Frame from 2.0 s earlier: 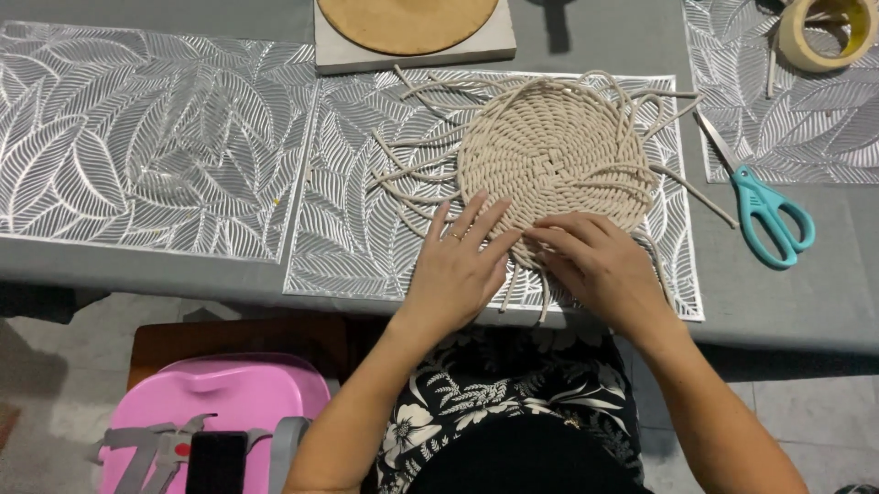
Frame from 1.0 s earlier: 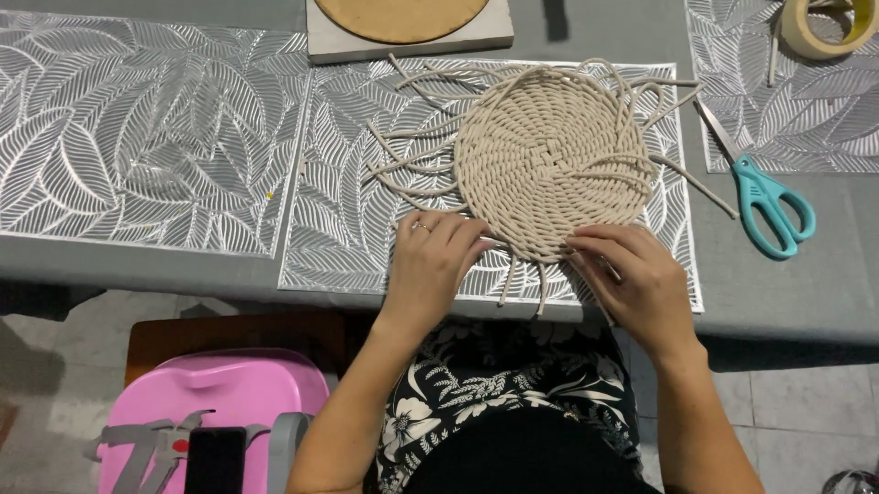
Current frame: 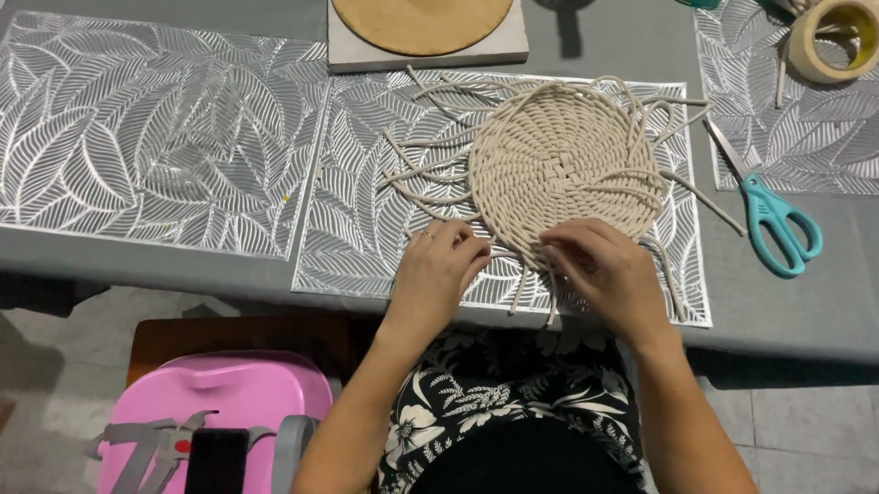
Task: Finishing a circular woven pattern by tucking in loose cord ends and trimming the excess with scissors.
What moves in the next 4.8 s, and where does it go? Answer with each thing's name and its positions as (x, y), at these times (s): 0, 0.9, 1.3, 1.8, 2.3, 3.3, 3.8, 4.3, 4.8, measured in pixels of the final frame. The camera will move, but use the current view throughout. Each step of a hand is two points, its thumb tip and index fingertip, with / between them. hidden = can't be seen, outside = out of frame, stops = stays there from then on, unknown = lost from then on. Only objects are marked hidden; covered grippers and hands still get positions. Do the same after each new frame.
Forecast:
left hand: (487, 261)/(481, 251) (516, 244)/(519, 232) (493, 239)/(495, 231) (489, 239)/(494, 235) (500, 249)/(493, 234) (513, 249)/(506, 248) (518, 247)/(507, 245) (514, 253)/(498, 239) (521, 246)/(504, 236)
right hand: (546, 253)/(542, 241) (554, 253)/(549, 240) (778, 248)/(783, 220) (703, 224)/(702, 201) (532, 255)/(536, 244) (526, 258)/(532, 253) (527, 249)/(528, 238) (525, 248)/(527, 241) (521, 256)/(522, 240)

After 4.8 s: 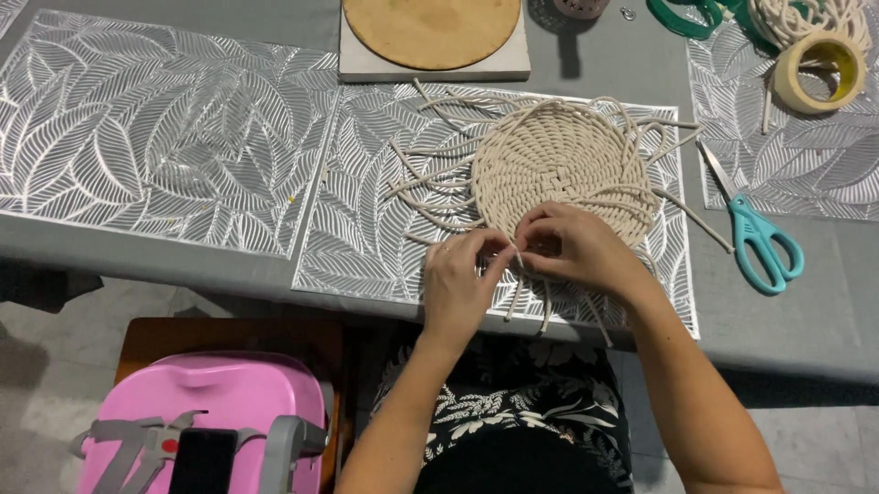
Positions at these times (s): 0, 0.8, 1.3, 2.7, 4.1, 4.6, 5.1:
right hand: (517, 263)/(519, 247) (561, 211)/(562, 199) (533, 241)/(535, 220) (528, 249)/(526, 241) (531, 247)/(528, 234) (533, 240)/(529, 228) (532, 238)/(536, 231)

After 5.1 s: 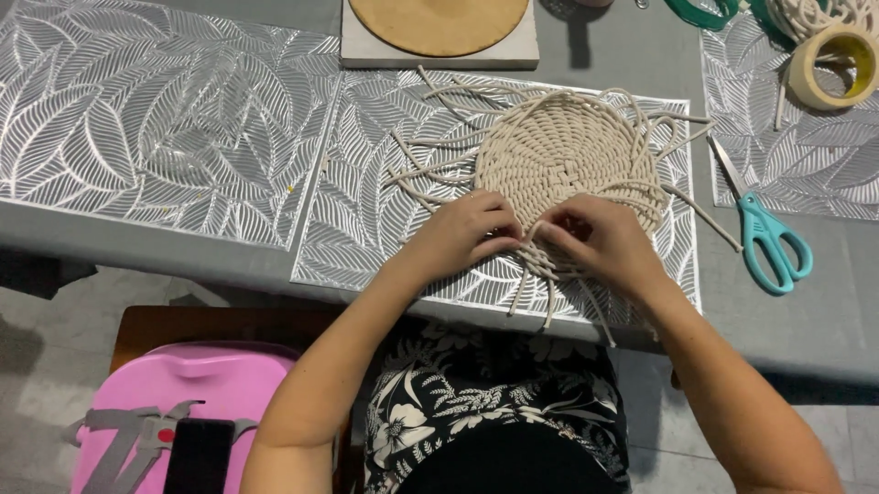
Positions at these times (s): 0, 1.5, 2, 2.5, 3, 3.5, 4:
left hand: (519, 247)/(513, 237) (522, 243)/(524, 230) (519, 237)/(519, 218) (514, 241)/(515, 220) stops
right hand: (539, 235)/(543, 227) (533, 247)/(537, 246) (533, 241)/(534, 231) (534, 246)/(539, 230) (533, 245)/(534, 228) (536, 234)/(541, 228) (550, 219)/(551, 183)

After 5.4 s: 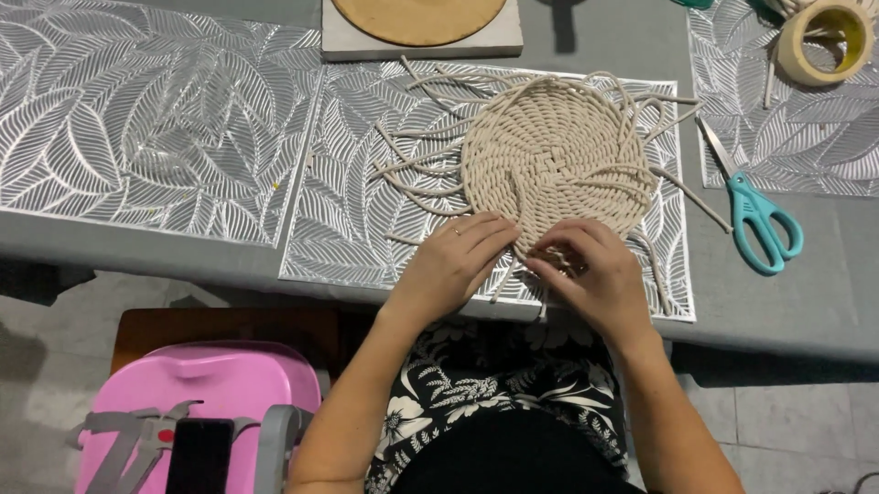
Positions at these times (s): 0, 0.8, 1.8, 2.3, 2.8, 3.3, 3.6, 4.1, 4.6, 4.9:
teal-handled scissors: (747, 202) (747, 202) (644, 277) (593, 252) (565, 240) (562, 241) (558, 240) (556, 242) (768, 212) (768, 237)
short beige cord offcut: hidden hidden (513, 198) (510, 196) (510, 191) (513, 191) (511, 189) (512, 190) (403, 164) (339, 149)
left hand: (503, 252)/(518, 235) (504, 222)/(501, 210) (519, 223)/(510, 220) (518, 220)/(515, 214) (516, 219)/(513, 204) (516, 223)/(509, 201) (514, 221)/(510, 201) (516, 221)/(514, 204) (339, 159)/(332, 158) (468, 215)/(473, 198)
right hand: (532, 260)/(539, 247) (759, 237)/(758, 224) (626, 301)/(650, 276) (573, 274)/(607, 235) (549, 263)/(575, 224) (551, 264)/(567, 215) (552, 258)/(568, 218) (553, 255)/(570, 220) (732, 224)/(779, 225) (764, 239)/(767, 209)

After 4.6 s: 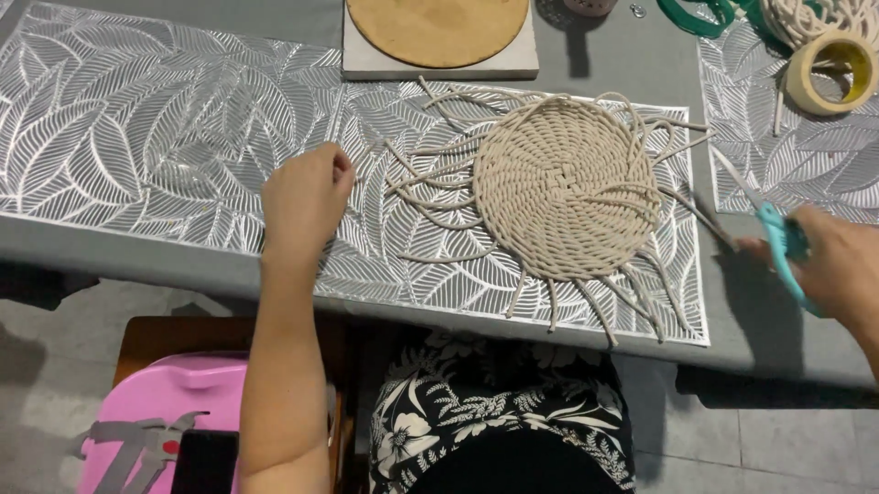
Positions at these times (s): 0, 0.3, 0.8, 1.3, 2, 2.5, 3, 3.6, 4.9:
teal-handled scissors: (775, 233) (775, 259) stops
short beige cord offcut: (420, 180) (356, 164) stops
left hand: (355, 173)/(348, 172) (481, 231)/(487, 214) (525, 260)/(517, 230) (527, 263)/(517, 239) (525, 243)/(514, 234) (515, 251)/(510, 245) (509, 260)/(507, 243) (507, 270)/(521, 245) (504, 278)/(516, 242)
right hand: (738, 244)/(784, 246) (770, 259)/(773, 230) (535, 244)/(532, 231) (535, 249)/(533, 239) (536, 251)/(539, 239) (530, 244)/(531, 233) (522, 249)/(524, 240) stops

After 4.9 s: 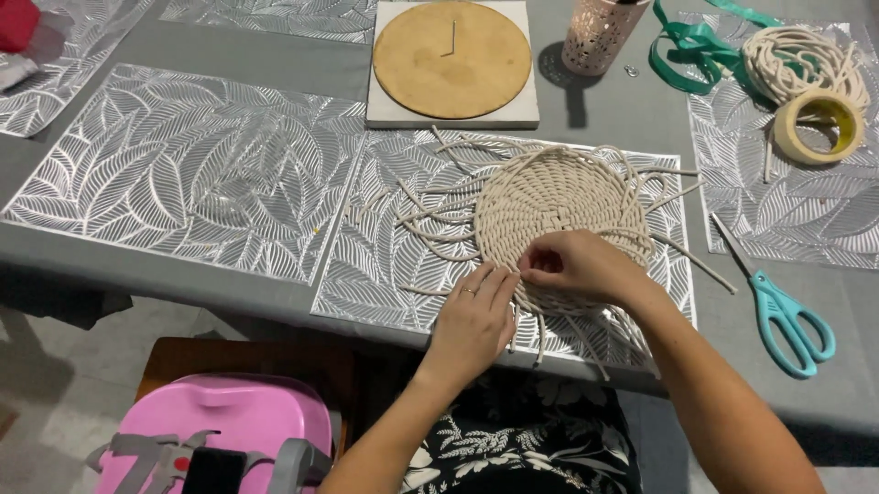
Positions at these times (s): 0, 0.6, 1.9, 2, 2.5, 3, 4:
left hand: (505, 309)/(517, 275) (540, 326)/(520, 262) (502, 197)/(477, 204) (498, 212)/(471, 223) (550, 285)/(558, 240) (540, 331)/(543, 301) (555, 332)/(544, 313)
right hand: (525, 280)/(527, 274) (529, 328)/(522, 276) (620, 260)/(668, 209) (628, 239)/(666, 195) (568, 285)/(556, 244) (610, 339)/(590, 331) (602, 313)/(604, 305)

